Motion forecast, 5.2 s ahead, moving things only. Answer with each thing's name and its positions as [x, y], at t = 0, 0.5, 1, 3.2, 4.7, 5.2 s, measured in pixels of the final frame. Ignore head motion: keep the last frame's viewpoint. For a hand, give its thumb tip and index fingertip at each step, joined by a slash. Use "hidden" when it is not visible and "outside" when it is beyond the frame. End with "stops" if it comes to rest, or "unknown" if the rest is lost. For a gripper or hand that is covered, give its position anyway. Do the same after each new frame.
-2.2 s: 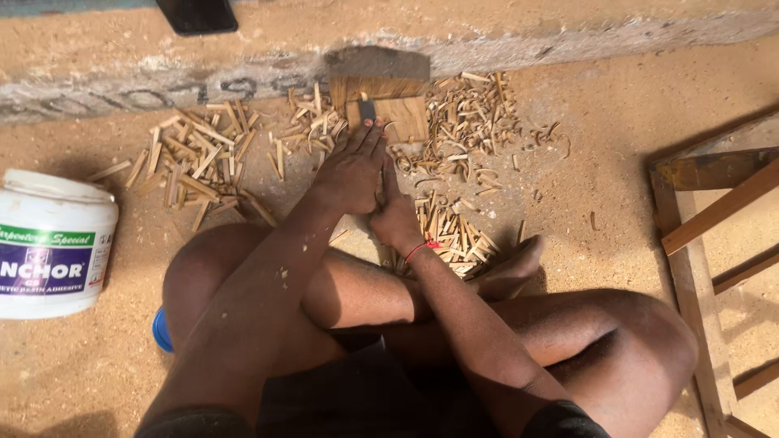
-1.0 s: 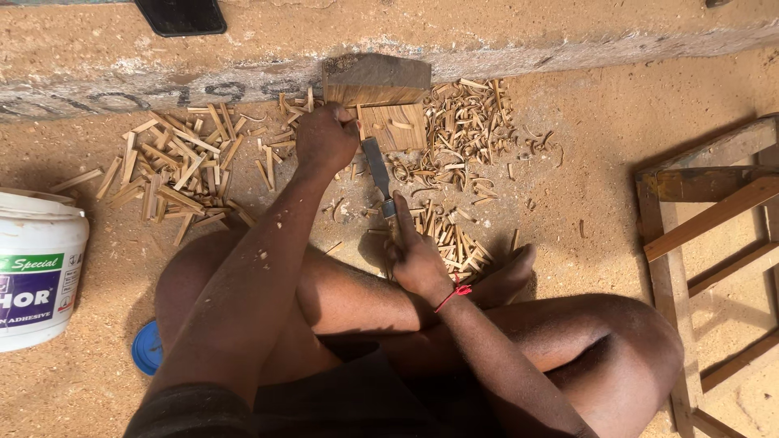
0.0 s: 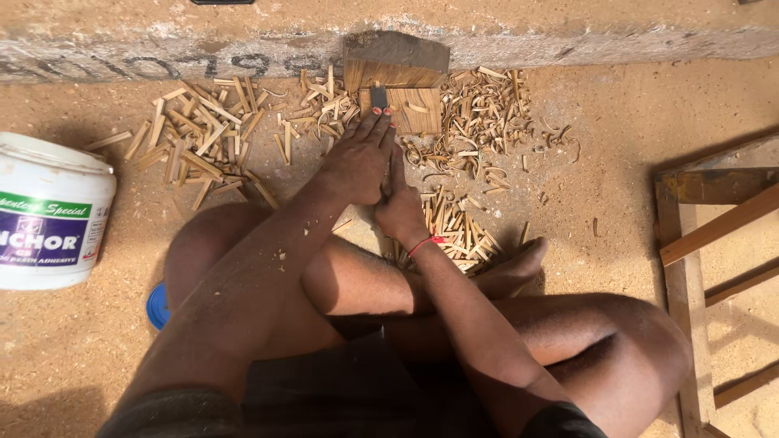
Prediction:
wood-handled chisel: [386, 164] [400, 194] [395, 189] [559, 214] [461, 248] [452, 249]
left hand: [374, 182]/[388, 124] [388, 197]/[404, 150] [378, 216]/[396, 149] [248, 210]/[229, 176] [170, 159]/[177, 142] [192, 142]/[183, 142]
right hand: [378, 188]/[401, 138] [395, 231]/[417, 179] [385, 220]/[410, 171] [529, 261]/[548, 224] [443, 290]/[450, 247] [436, 292]/[444, 249]

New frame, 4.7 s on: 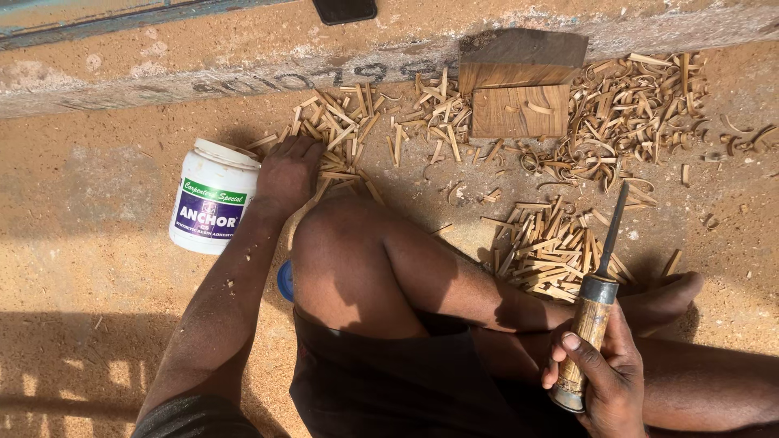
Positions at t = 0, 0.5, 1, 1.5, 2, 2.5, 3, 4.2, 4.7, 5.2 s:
wood-handled chisel: [599, 287] [587, 286] [580, 291] [577, 290] [573, 284] [538, 212] [512, 197] [530, 154] [514, 197] [512, 193]
small wooden peg: hidden hidden hidden [313, 122] [496, 107] [500, 100] [501, 96] [500, 103] stops
left hand: [314, 163]/[320, 147] [331, 148]/[324, 148] [332, 151]/[316, 146] [314, 125]/[319, 118] [500, 117]/[480, 111] [506, 108]/[490, 108] [510, 102]/[494, 106] [495, 212]/[530, 136] [487, 214]/[520, 158] [489, 229]/[514, 155]
right hand: [568, 334]/[584, 283] [558, 332]/[576, 282] [553, 337]/[576, 283] [548, 335]/[563, 288] [543, 334]/[583, 277] [531, 271]/[559, 207] [512, 250]/[533, 189] [505, 199]/[549, 148] [510, 240]/[533, 178] [484, 234]/[533, 178]

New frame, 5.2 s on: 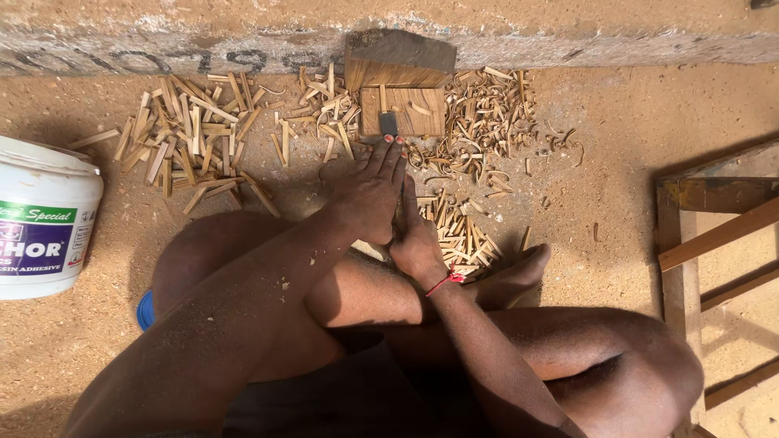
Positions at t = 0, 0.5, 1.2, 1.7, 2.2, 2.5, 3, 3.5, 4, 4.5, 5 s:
wood-handled chisel: [398, 189] [392, 159] [470, 149] [434, 169] [399, 190] [397, 187] [388, 160] [488, 152] [546, 163] [525, 169] [519, 175]
left hand: [381, 224]/[397, 152] [379, 173]/[394, 114] [392, 117]/[390, 113] [381, 109]/[373, 107] [384, 178]/[394, 154] [383, 196]/[399, 149] [375, 188]/[392, 118] [361, 116]/[382, 98] [368, 130]/[380, 116] [202, 118]/[171, 109] [255, 88]/[252, 79]
right hand: [376, 230]/[415, 173] [378, 194]/[407, 134] [448, 193]/[488, 142] [421, 220]/[453, 159] [402, 235]/[417, 177] [389, 227]/[411, 174] [377, 195]/[401, 140] [469, 197]/[501, 140] [528, 213]/[563, 155] [506, 221]/[542, 157] [499, 228]/[536, 164]

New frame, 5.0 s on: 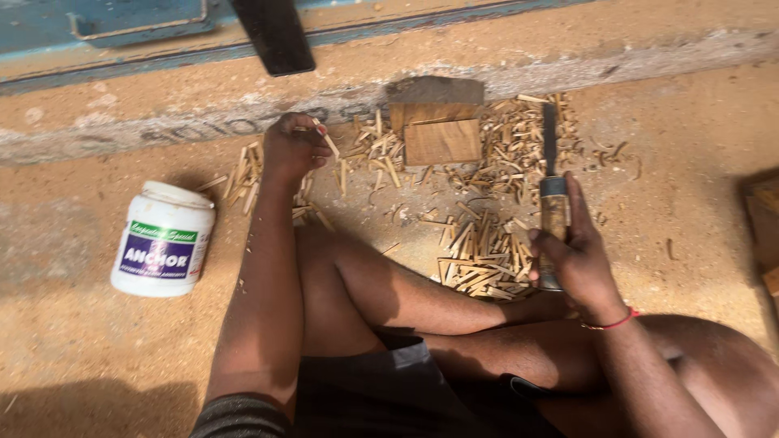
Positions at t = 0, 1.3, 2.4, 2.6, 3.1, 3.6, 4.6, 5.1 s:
wood-handled chisel: [553, 187] [448, 214] [435, 200] [434, 188] [510, 169] [458, 210] [435, 187] [513, 166]
small wooden peg: [327, 139] [427, 136] [425, 131] [426, 131] [426, 132] [425, 138] [420, 134] [420, 134]
left hand: [321, 136]/[319, 130] [434, 135]/[422, 138] [420, 224]/[439, 158] [424, 212]/[437, 152] [432, 143]/[418, 139] [432, 136]/[423, 136] [423, 206]/[438, 151] [409, 146]/[397, 134]
right hand: [536, 240]/[571, 176] [449, 256]/[460, 202] [426, 229]/[449, 181] [427, 220]/[447, 170] [489, 205]/[525, 163] [454, 249]/[473, 194] [425, 217]/[452, 170] [493, 207]/[533, 153]

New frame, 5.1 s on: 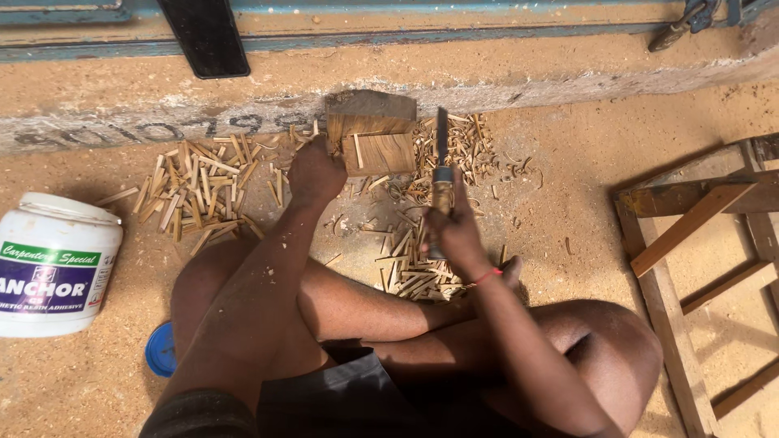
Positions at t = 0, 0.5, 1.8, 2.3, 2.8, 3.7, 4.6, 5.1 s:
wood-handled chisel: [442, 176] [504, 193] [501, 189] [494, 192] [450, 210] [383, 225] [397, 215] [383, 227]
small wooden peg: [358, 151] [386, 164] hidden hidden hidden hidden hidden hidden
small wooden peg: hidden hidden [183, 157] [202, 165] [359, 154] [361, 151] stops
left hand: [342, 159]/[330, 147] [379, 180]/[381, 164] [170, 167]/[178, 163] [206, 183]/[197, 176] [352, 165]/[342, 155] [369, 152]/[354, 151] [380, 232]/[393, 192] [370, 255]/[380, 199]
right hand: [426, 214]/[458, 165] [482, 231]/[521, 184] [480, 230]/[517, 174] [472, 232]/[508, 177] [440, 257]/[467, 201] [390, 268]/[394, 211] [398, 258]/[409, 203] [381, 270]/[396, 216]

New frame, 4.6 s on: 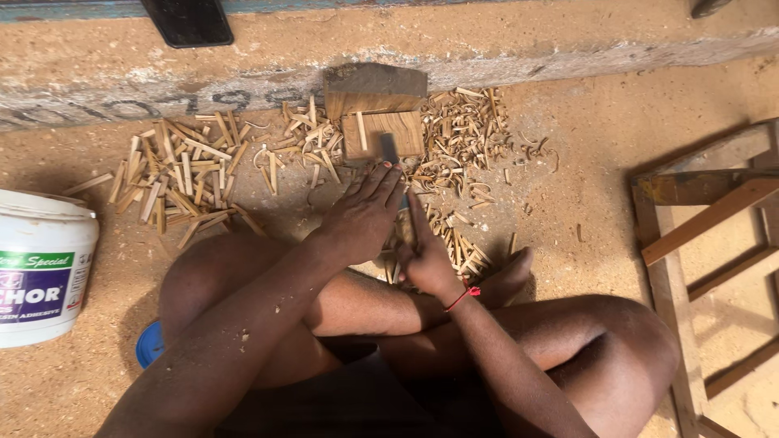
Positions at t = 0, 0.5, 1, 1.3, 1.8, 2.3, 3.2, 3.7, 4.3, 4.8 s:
wood-handled chisel: [400, 200] [385, 212] [378, 188] [374, 177] [466, 162] [402, 208] [381, 198] [392, 167] [526, 200] [512, 195]
small wooden peg: [362, 131] [362, 131] [362, 131] [361, 130] [361, 129] [361, 123] [362, 121] [362, 121] [393, 162] hidden
left hand: [382, 218]/[397, 175] [372, 241]/[383, 181] [362, 233]/[377, 158] [366, 198]/[374, 136] [356, 133]/[345, 126] [373, 131]/[350, 126] [368, 234]/[380, 164] [361, 174]/[364, 129] [384, 177]/[379, 152] [289, 133]/[293, 130]
right hand: [402, 246]/[414, 187] [383, 257]/[399, 199] [360, 235]/[391, 177] [358, 213]/[385, 158] [446, 195]/[472, 153] [404, 257]/[419, 199] [371, 236]/[393, 181] [382, 209]/[409, 153] [506, 245]/[543, 189] [492, 246]/[526, 183]

